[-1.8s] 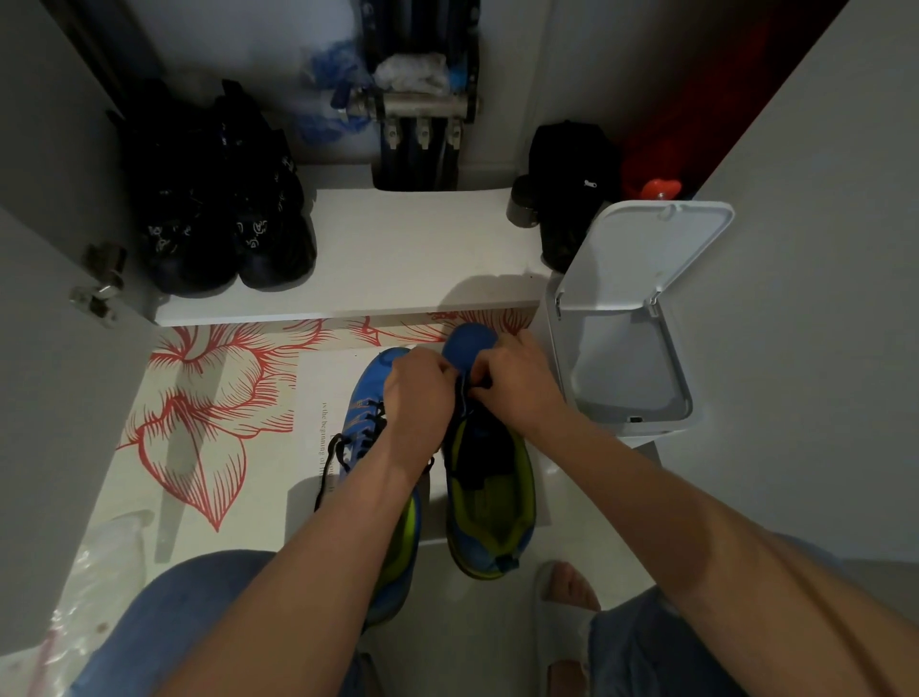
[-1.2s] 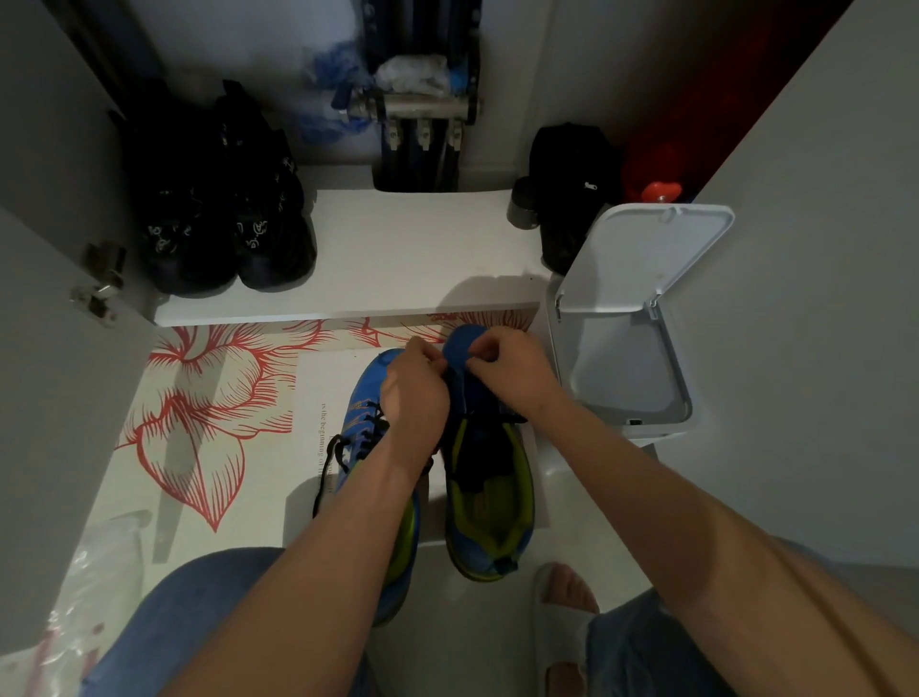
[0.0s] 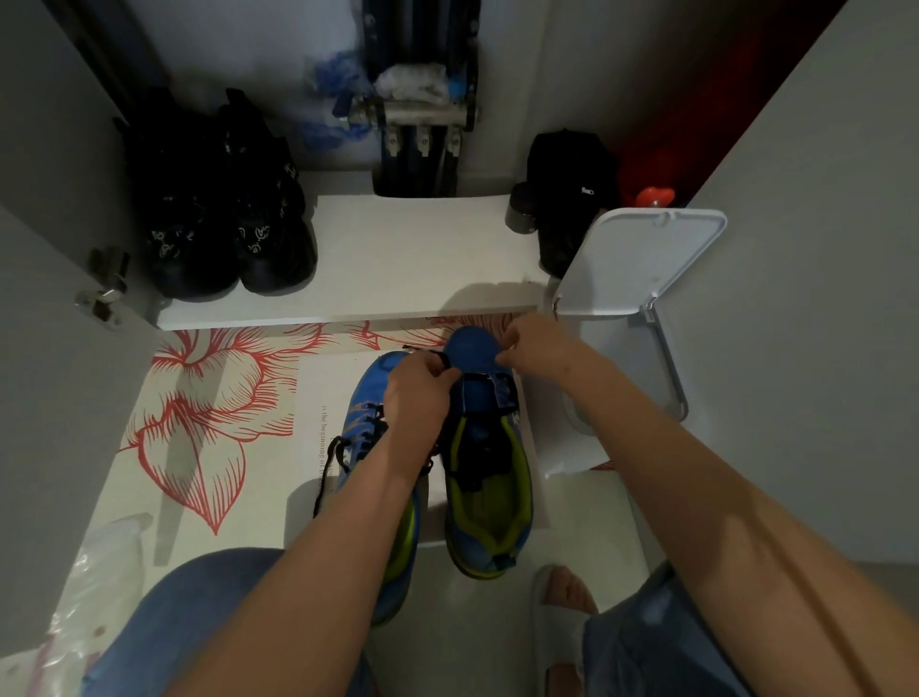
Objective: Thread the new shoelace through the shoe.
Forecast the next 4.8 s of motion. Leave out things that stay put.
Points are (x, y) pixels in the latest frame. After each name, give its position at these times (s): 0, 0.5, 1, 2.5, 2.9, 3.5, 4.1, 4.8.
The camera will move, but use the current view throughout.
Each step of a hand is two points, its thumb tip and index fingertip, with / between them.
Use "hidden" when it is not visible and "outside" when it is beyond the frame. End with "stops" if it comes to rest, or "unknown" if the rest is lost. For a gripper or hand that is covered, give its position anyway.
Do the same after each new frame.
black shoelace: (467, 375) (420, 352) (462, 376) (531, 334) (481, 359) (438, 355) (473, 317) (453, 352)
left hand: (452, 364)/(443, 373) (344, 319)/(358, 310) (446, 372)/(435, 379) (418, 366)/(427, 370) unknown
right hand: (499, 357)/(505, 367) (485, 390)/(487, 357) (491, 367)/(495, 372) (482, 285)/(469, 295) (465, 380)/(494, 388) (476, 395)/(497, 397) (498, 302)/(502, 311) (429, 339)/(421, 351)

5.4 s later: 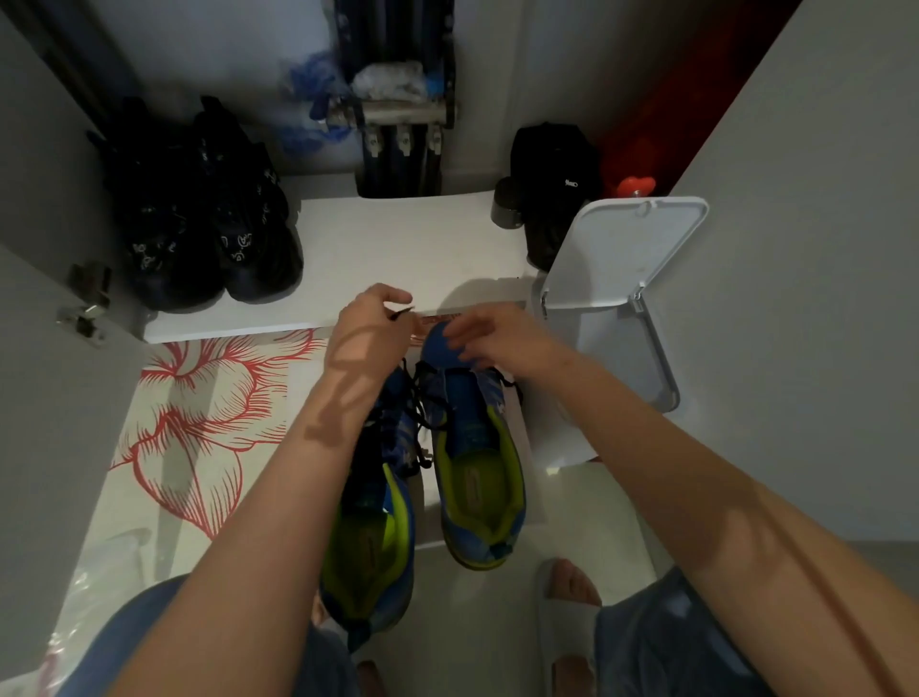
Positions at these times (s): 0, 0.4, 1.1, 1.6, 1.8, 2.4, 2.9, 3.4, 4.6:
black shoelace: (431, 374) (436, 369) (416, 358) (439, 370) (440, 370) (439, 367) (501, 360) (487, 343) (513, 364)
left hand: (404, 309)/(408, 292) (421, 360)/(422, 360) (403, 291)/(414, 285) (463, 374)/(464, 370) (468, 370)/(470, 367) (470, 371)/(454, 356) (452, 383)/(389, 352) (454, 390)/(421, 411) (438, 381)/(426, 362)
right hand: (463, 350)/(443, 338) (478, 380)/(461, 352) (474, 343)/(466, 346) (493, 375)/(495, 383) (495, 387)/(491, 387) (487, 376)/(491, 384) (556, 245)/(549, 253) (494, 282)/(483, 294) (540, 357)/(547, 356)

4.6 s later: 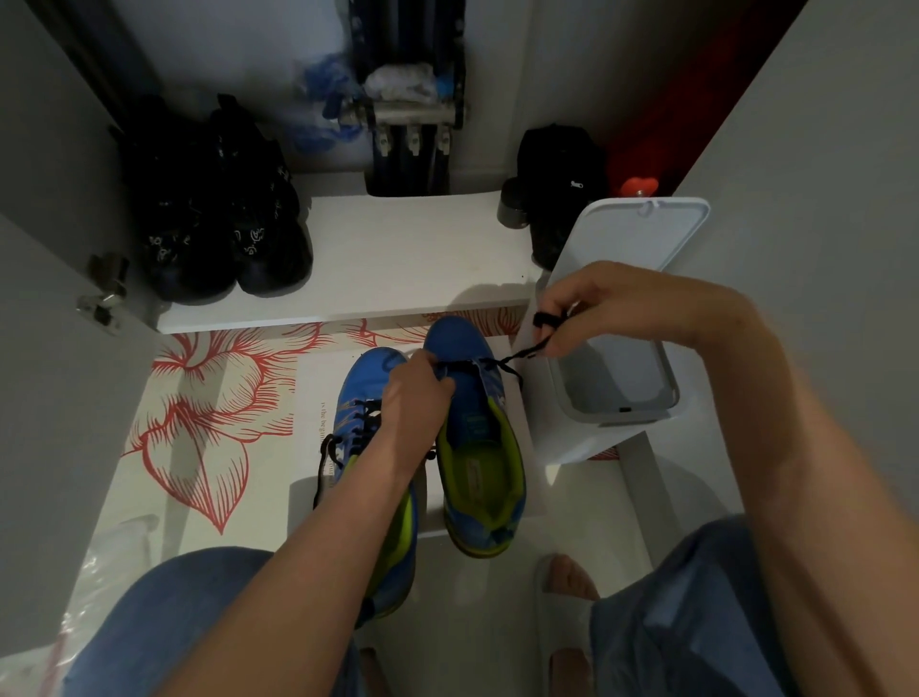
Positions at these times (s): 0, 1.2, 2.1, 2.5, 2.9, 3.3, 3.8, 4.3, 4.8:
black shoelace: (517, 355) (512, 399) (482, 327) (485, 296) (492, 355) (479, 332) (498, 360) (501, 377) (453, 380)
left hand: (443, 373)/(432, 355) (440, 373)/(430, 384) (442, 337)/(454, 331) (418, 307)/(436, 320) (466, 319)/(464, 345) (432, 319)/(427, 324) (435, 312)/(443, 331) (418, 333)/(421, 334) (429, 383)/(422, 394)
right hand: (543, 349)/(550, 348) (526, 366)/(535, 349) (439, 245)/(420, 262) (530, 241)/(514, 231) (431, 287)/(423, 322) (474, 318)/(480, 333) (450, 327)/(441, 322) (462, 353)/(462, 354) (460, 360)/(458, 361)

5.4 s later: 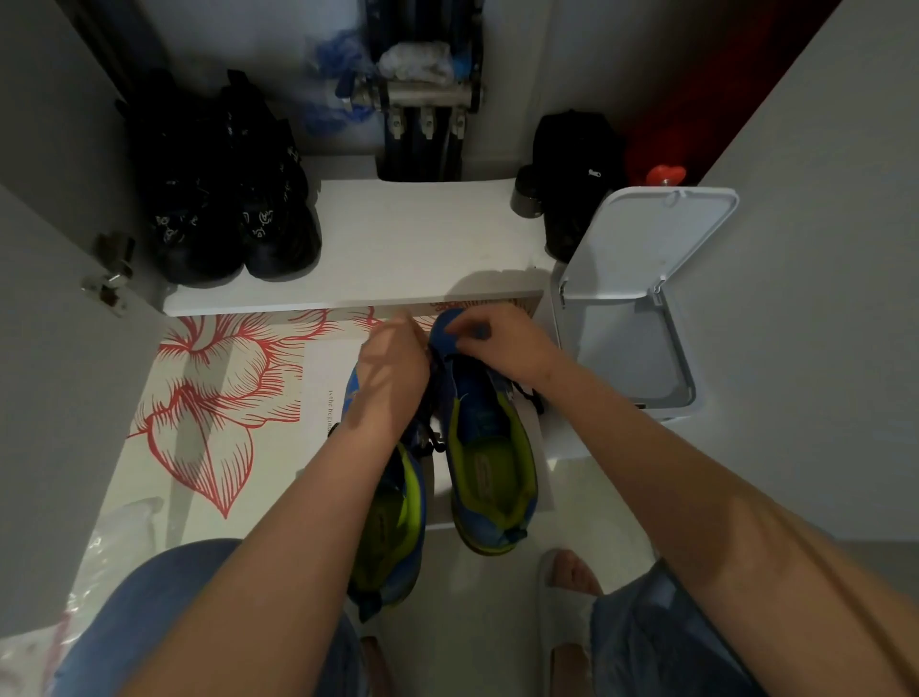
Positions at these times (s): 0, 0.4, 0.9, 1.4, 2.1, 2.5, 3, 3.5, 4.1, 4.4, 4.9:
black shoelace: (462, 359) (439, 335) (407, 326) (455, 320) (455, 304) (432, 317) (437, 382) (449, 341) (444, 364) (458, 387) (470, 383)
left hand: (416, 340)/(416, 341) (430, 380)/(428, 374) (350, 268)/(358, 269) (471, 281)/(485, 304) (426, 355)/(416, 361) (434, 301)/(459, 309) (420, 265)/(449, 283) (448, 326)/(461, 297) (457, 304)/(459, 307) (465, 361)/(465, 371) (485, 370)/(486, 370)
right hand: (458, 346)/(449, 339) (434, 291)/(433, 288) (512, 346)/(523, 359) (495, 224)/(438, 287) (488, 244)/(464, 269) (435, 290)/(418, 322) (436, 405)/(444, 439) (457, 300)/(447, 314) (450, 350)/(459, 354) (486, 384)/(504, 382) (507, 386)/(510, 380)

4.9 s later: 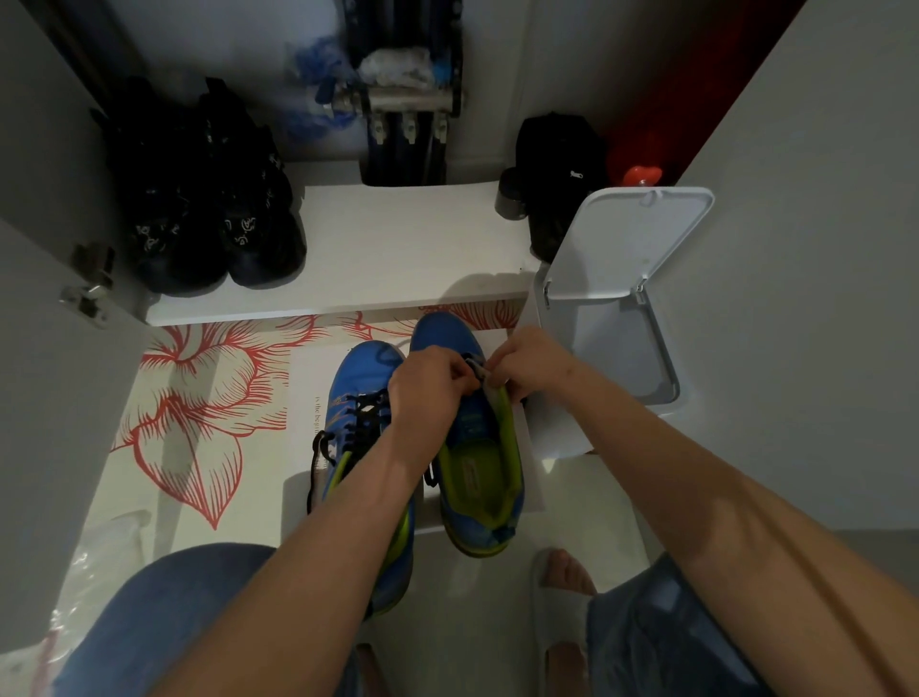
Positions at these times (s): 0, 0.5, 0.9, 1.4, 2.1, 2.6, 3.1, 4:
black shoelace: (457, 385) (468, 379) (480, 376) (476, 371) (538, 332) (491, 375) (488, 339) (498, 348)
left hand: (471, 372)/(472, 372) (475, 368)/(468, 362) (479, 382)/(468, 352) (397, 372)/(401, 372) (457, 384)/(420, 394) (426, 379)/(414, 382) (428, 371)/(414, 375) (433, 322)/(442, 341)
right hand: (493, 388)/(497, 381) (487, 377)/(492, 381) (495, 360)/(491, 376) (500, 375)/(512, 382) (528, 227)/(540, 265) (509, 334)/(503, 331) (464, 285)/(478, 314) (505, 290)/(530, 306)

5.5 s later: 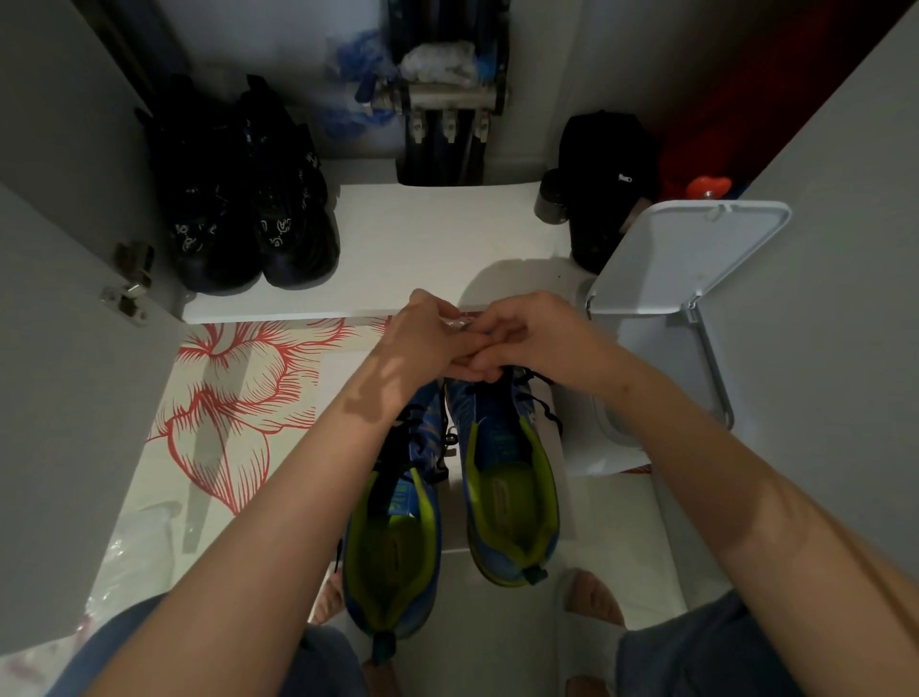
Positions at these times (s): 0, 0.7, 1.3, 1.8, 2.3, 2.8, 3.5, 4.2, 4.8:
black shoelace: (495, 366) (484, 384) (479, 388) (455, 353) (466, 326) (430, 295) (466, 344) (471, 384) (482, 392)
left hand: (491, 336)/(461, 317) (457, 413)/(458, 410) (457, 409)/(458, 409) (408, 283)/(423, 287) (470, 398)/(462, 396) (407, 313)/(419, 328) (458, 279)/(484, 295) (477, 333)/(482, 345) (501, 401)/(506, 404)
right hand: (469, 364)/(465, 343) (481, 398)/(475, 399) (478, 393)/(482, 400) (472, 384)/(464, 360) (505, 211)/(484, 219) (487, 281)/(487, 294) (445, 354)/(457, 360) (505, 395)/(540, 402) (542, 426)/(537, 419)

